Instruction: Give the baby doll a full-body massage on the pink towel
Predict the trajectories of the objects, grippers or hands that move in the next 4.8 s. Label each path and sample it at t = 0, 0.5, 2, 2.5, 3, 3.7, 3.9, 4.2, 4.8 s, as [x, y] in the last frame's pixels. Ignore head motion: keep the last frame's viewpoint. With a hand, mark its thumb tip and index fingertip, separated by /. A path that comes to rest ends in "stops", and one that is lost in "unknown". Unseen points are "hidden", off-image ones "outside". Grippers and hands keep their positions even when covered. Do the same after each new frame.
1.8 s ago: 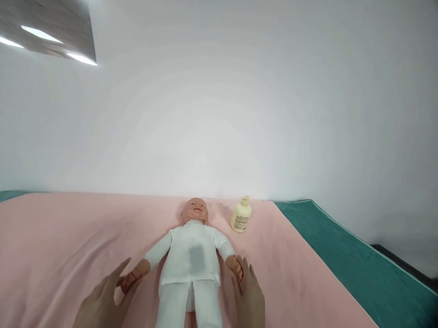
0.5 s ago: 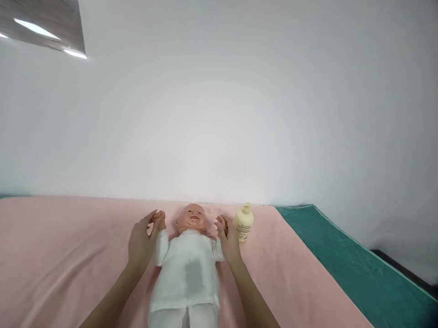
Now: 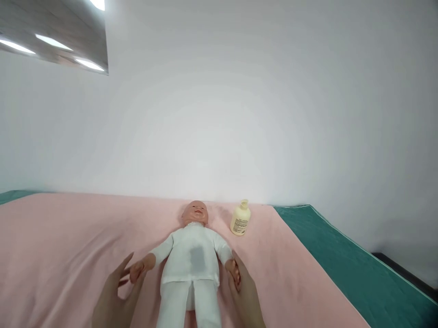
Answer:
left hand: [140, 270]/[130, 254] [138, 285]/[135, 263] [154, 230]/[147, 220] unknown
right hand: [230, 270]/[231, 253] [233, 277]/[233, 266] [227, 236]/[226, 223] [237, 287]/[231, 268] [250, 237]/[248, 234] [252, 239]/[249, 236] [249, 239]/[248, 237] [249, 238]/[249, 246] [249, 239]/[249, 237]

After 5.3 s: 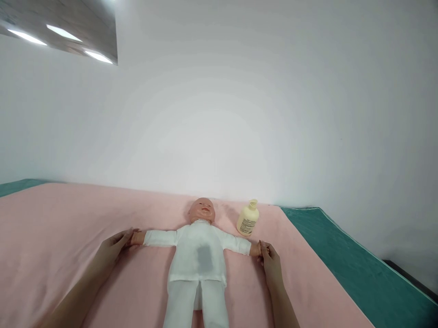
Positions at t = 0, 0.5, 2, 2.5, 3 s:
right hand: [261, 240]/[258, 246] [257, 241]/[257, 241] [197, 199]/[197, 196] stops

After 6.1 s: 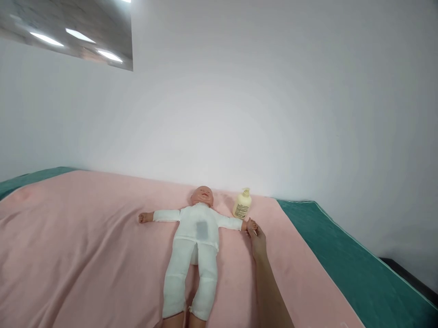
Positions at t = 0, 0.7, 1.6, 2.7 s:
left hand: [203, 230]/[201, 221] [179, 275]/[184, 259] [203, 230]/[200, 221] [182, 248]/[185, 233]
right hand: [250, 221]/[248, 222] [210, 231]/[204, 220] unknown

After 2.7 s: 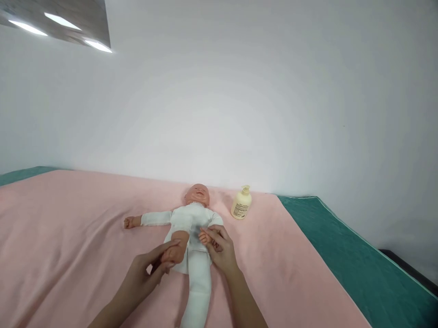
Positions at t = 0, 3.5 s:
right hand: [208, 240]/[203, 229] [221, 235]/[222, 224]

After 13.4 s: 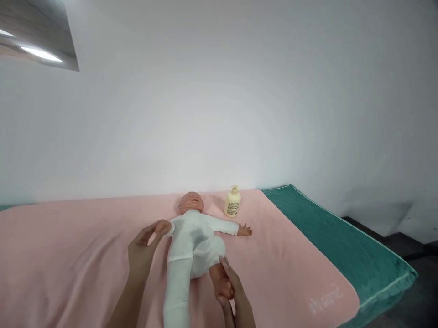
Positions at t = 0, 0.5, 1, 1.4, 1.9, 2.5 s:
left hand: [163, 230]/[158, 224] [130, 235]/[132, 233] [149, 228]/[143, 225] [190, 245]/[193, 239] [171, 235]/[171, 226] [127, 237]/[128, 238]
right hand: [225, 287]/[224, 261] [203, 320]/[205, 284] [221, 319]/[216, 292] [220, 265]/[218, 244] [221, 267]/[219, 246] outside/[210, 322]

